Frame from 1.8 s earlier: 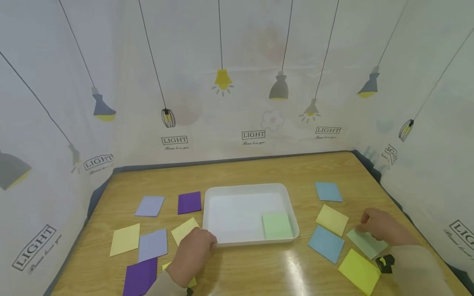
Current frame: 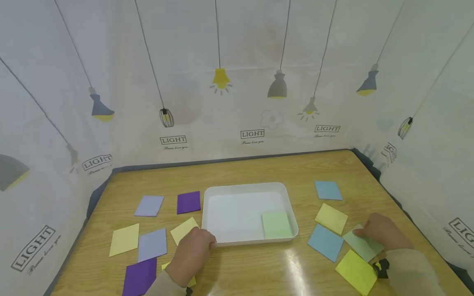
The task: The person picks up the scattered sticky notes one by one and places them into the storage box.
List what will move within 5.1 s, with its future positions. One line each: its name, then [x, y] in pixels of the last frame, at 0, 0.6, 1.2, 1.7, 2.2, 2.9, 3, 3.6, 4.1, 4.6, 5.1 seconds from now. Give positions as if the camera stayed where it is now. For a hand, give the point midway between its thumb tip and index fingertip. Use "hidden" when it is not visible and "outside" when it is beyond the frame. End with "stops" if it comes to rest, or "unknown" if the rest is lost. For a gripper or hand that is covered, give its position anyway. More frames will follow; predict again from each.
light green sticky note pad: [363, 243] [363, 242] [365, 236] [366, 232] [366, 229] [340, 218] [335, 217] [321, 211] [305, 206] [285, 209] [280, 217]
right hand: [355, 226] [356, 224] [360, 218] [360, 212] [358, 208] [332, 200] [328, 198] [313, 194] [292, 189] [274, 191] [269, 199]

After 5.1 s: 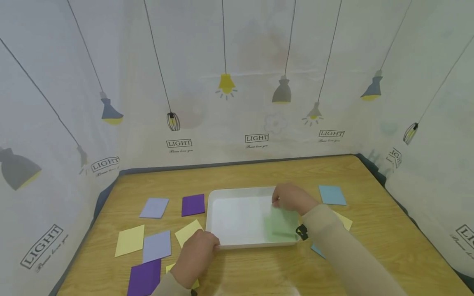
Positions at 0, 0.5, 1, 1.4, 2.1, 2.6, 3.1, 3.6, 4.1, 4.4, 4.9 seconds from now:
light green sticky note pad: [284, 220] [280, 226] stops
right hand: [273, 202] [269, 208] [270, 214] [270, 215] [271, 216] [272, 216] [274, 212] [287, 209] [293, 212] [300, 214] [311, 228]

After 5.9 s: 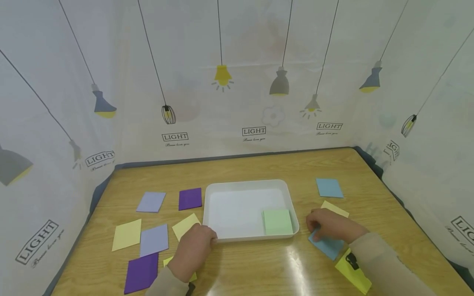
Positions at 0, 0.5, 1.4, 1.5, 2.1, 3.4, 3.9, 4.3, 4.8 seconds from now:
light blue sticky note pad: [326, 241] [326, 238] [320, 220] [318, 218] [306, 209] [263, 213] [252, 218] [250, 222] [251, 224]
right hand: [309, 232] [310, 224] [309, 206] [308, 204] [297, 198] [256, 202] [246, 205] [243, 210] [244, 212]

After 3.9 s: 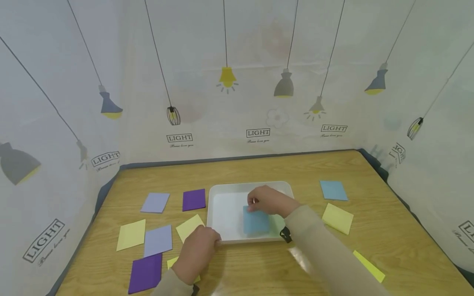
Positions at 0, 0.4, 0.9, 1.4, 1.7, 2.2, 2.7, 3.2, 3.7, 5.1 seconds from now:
right hand: [250, 207] [247, 211] [248, 213] [248, 215] [249, 214] [249, 211] [255, 204] [260, 203] [277, 194] [321, 185]

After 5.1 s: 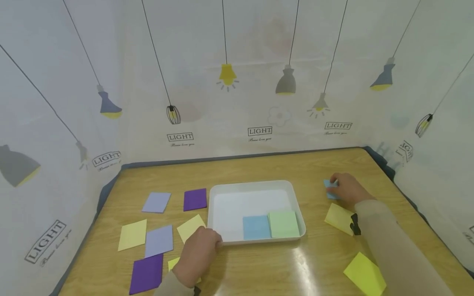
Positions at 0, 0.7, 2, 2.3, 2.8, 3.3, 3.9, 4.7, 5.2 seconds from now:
light blue sticky note pad: [335, 190] [335, 190] [339, 191] [340, 190] [334, 189] [313, 191] [296, 198] [265, 214] [257, 222]
right hand: [324, 184] [324, 183] [331, 177] [333, 177] [325, 176] [304, 179] [287, 184] [256, 200] [249, 206]

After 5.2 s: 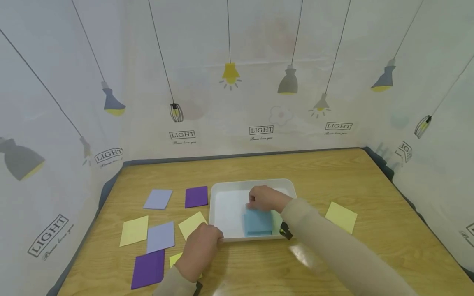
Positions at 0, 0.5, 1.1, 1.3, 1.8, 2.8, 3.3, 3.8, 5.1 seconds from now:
right hand: [251, 204] [249, 209] [250, 211] [250, 211] [252, 211] [282, 204] [299, 207] [317, 207] [331, 207]

